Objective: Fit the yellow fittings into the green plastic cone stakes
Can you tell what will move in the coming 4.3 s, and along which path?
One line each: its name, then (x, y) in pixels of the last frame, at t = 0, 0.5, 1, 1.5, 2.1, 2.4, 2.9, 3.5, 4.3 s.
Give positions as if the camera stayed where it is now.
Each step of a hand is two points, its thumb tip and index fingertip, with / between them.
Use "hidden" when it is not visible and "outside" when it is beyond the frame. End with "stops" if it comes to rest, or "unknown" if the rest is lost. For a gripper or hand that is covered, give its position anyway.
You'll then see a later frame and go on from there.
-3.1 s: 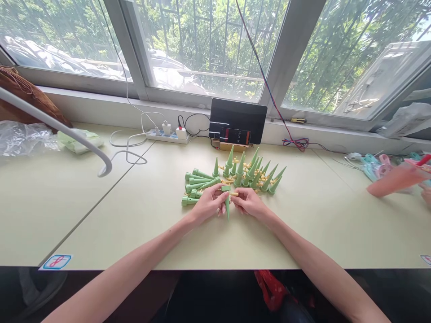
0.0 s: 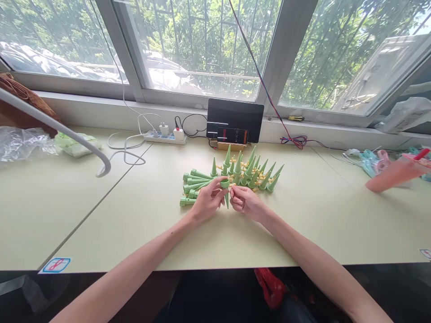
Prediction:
left hand: (229, 190)/(230, 179) (229, 191)/(227, 185) (228, 189)/(223, 191) (227, 186)/(222, 191) (224, 183)/(225, 196) (226, 184)/(224, 193) (228, 193)/(226, 191) (228, 194)/(223, 191) (230, 198)/(225, 188)
right hand: (233, 186)/(235, 197) (230, 187)/(232, 196) (231, 189)/(232, 197) (232, 190)/(228, 195) (232, 191)/(230, 195) (232, 189)/(230, 195) (233, 189)/(234, 199) (232, 191)/(239, 202) (232, 193)/(241, 203)

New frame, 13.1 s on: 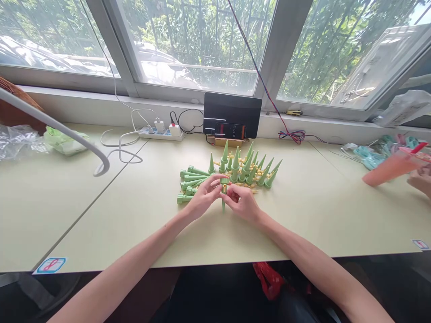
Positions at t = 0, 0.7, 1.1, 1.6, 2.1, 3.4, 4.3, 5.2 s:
small yellow screw fitting: hidden hidden (239, 185) (239, 185) (239, 185) hidden (230, 190) (231, 185)
left hand: (225, 185)/(230, 178) (223, 181)/(219, 179) (224, 190)/(224, 190) (221, 186)/(222, 188) (222, 186)/(223, 187) (223, 190)/(226, 187) (223, 190)/(225, 186) (220, 185)/(222, 184)
right hand: (223, 196)/(233, 201) (233, 184)/(237, 193) (240, 177)/(242, 184) (246, 172)/(254, 187) (245, 182)/(245, 187) (234, 189)/(234, 193) (231, 190)/(235, 193) (231, 185)/(231, 188)

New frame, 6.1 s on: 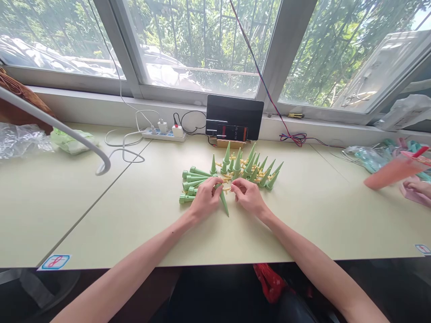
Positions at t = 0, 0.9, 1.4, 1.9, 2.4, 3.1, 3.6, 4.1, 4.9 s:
right hand: (232, 186)/(232, 189) (229, 191)/(228, 190) (228, 190)/(228, 191) (228, 190)/(229, 193) (229, 187)/(233, 199) (228, 188)/(231, 198) (227, 191)/(226, 195) (226, 191)/(227, 194) (227, 189)/(231, 198)

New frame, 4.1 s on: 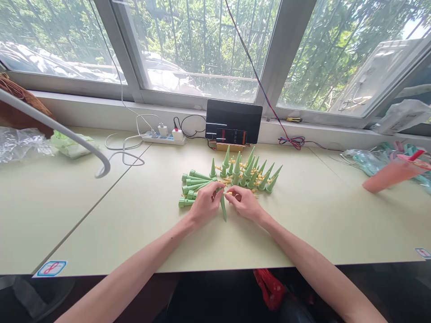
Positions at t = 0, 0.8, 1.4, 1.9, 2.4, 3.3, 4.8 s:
right hand: (226, 195)/(226, 198) (227, 192)/(230, 202) (227, 193)/(230, 200) (226, 194)/(227, 197) (226, 195)/(230, 203) (226, 195)/(226, 198) (227, 194)/(232, 205)

